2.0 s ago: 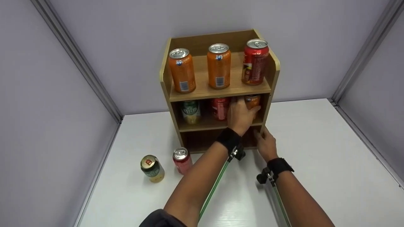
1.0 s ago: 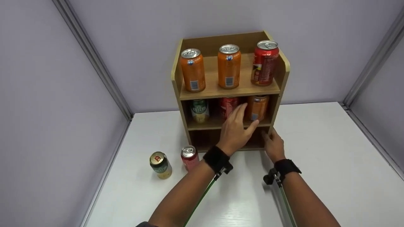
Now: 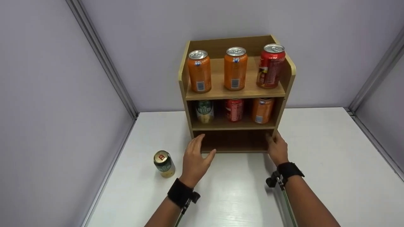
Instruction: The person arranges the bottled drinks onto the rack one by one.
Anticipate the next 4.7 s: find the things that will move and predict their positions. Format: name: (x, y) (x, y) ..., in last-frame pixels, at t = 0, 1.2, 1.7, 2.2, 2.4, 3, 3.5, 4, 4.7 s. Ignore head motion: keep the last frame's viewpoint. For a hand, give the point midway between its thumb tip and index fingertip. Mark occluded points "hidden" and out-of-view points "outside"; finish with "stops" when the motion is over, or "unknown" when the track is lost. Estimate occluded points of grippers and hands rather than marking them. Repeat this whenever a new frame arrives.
small red soda can: hidden (194, 158) (194, 159) (206, 151) (210, 146) (214, 141) (214, 140) stops
left hand: (210, 141) (193, 157) (195, 158) (208, 151) (211, 147) (215, 140) stops

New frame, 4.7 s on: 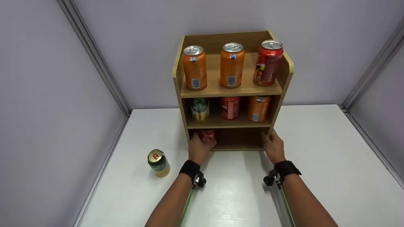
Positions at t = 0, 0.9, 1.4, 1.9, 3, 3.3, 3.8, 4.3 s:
green and yellow can with gold lid: (158, 163) (158, 163) (158, 163) (158, 163) (158, 164) (160, 164) (172, 153) (198, 150)
left hand: (208, 136) (178, 139) (151, 151) (155, 156) (160, 158) (162, 159) (176, 148) (201, 145)

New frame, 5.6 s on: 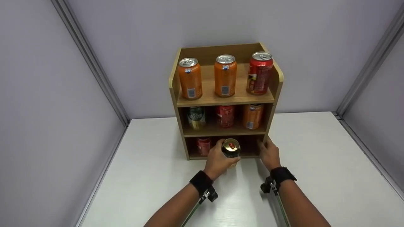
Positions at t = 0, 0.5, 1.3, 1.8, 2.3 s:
green and yellow can with gold lid: (231, 152) (234, 147) stops
left hand: (233, 148) (235, 144) (241, 145) (241, 143) (234, 141)

